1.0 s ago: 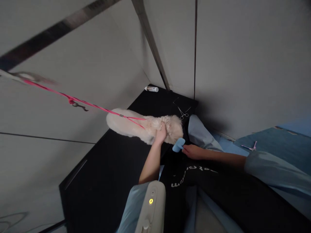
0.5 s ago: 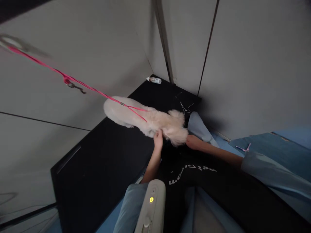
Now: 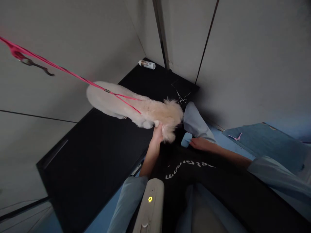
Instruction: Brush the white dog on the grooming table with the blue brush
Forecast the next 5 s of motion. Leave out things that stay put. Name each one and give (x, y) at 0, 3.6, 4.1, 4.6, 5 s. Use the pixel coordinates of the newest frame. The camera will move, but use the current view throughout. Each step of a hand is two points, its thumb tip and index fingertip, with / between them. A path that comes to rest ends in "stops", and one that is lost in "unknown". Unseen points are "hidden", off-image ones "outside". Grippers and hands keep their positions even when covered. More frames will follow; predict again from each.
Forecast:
blue slicker brush: (188, 140) (176, 101) (167, 118) (171, 116) (170, 108)
right hand: (185, 140)/(187, 144) (169, 108)/(172, 108) (164, 118)/(169, 116) (168, 113)/(172, 111) (168, 106)/(173, 108)

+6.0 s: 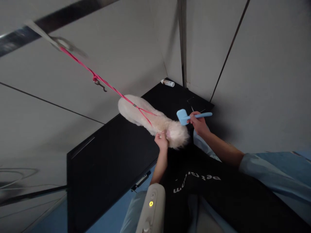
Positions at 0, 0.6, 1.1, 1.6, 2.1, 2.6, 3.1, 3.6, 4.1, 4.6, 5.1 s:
blue slicker brush: (190, 117) (192, 119) (178, 141) (182, 117) (175, 117) (169, 129) (174, 122) (171, 116) (166, 125) (163, 124) (163, 108)
left hand: (162, 131)/(164, 136) (160, 132)/(162, 137) (160, 135)/(162, 140) (159, 137)/(160, 139) (159, 138)/(160, 139) (156, 135)/(156, 138) (157, 131)/(157, 135) (161, 135)/(158, 136) (163, 135)/(158, 137) stops
right hand: (183, 121)/(186, 123) (188, 122)/(190, 125) (180, 129)/(184, 129) (175, 119)/(178, 120) (170, 119)/(174, 120) (168, 120)/(172, 122) (170, 122)/(174, 121) (168, 119)/(170, 118) (165, 122)/(166, 120) (162, 122)/(162, 119) (160, 117)/(159, 116)

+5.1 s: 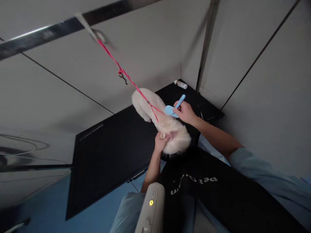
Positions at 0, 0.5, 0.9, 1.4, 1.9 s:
blue slicker brush: (174, 109) (168, 115) (165, 119) (172, 111) (168, 112)

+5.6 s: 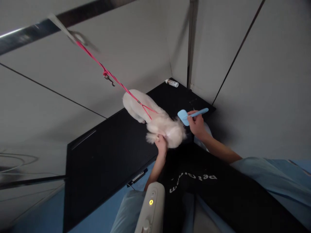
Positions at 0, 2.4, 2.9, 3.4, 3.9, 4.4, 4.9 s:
blue slicker brush: (189, 116) (170, 107) (165, 116) (164, 127) (161, 123) (157, 110) (156, 118)
left hand: (161, 134)/(162, 138) (163, 137)/(163, 140) (167, 135)/(165, 137) (169, 134)/(163, 134) (171, 134)/(162, 133) (171, 135)/(162, 133) (169, 136)/(162, 134)
right hand: (182, 121)/(183, 119) (167, 115)/(165, 113) (164, 117)/(163, 116) (163, 120)/(163, 119) (160, 121)/(161, 120) (157, 120)/(158, 118) (156, 122)/(156, 120)

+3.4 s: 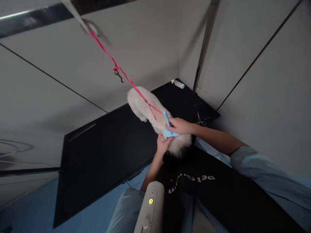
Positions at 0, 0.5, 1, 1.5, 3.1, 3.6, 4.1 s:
blue slicker brush: (169, 128) (166, 125) (163, 111) (161, 119) (178, 117) (189, 121) (181, 134)
left hand: (172, 136)/(166, 135) (174, 136)/(164, 134) (173, 137)/(164, 134) (171, 138)/(164, 135) (168, 133)/(167, 140) (165, 133)/(167, 133) (164, 133)/(167, 133)
right hand: (168, 122)/(168, 120) (165, 122)/(166, 121) (162, 121)/(163, 119) (161, 123)/(161, 120) (175, 117)/(176, 116) (185, 122)/(186, 121) (184, 130)/(185, 128)

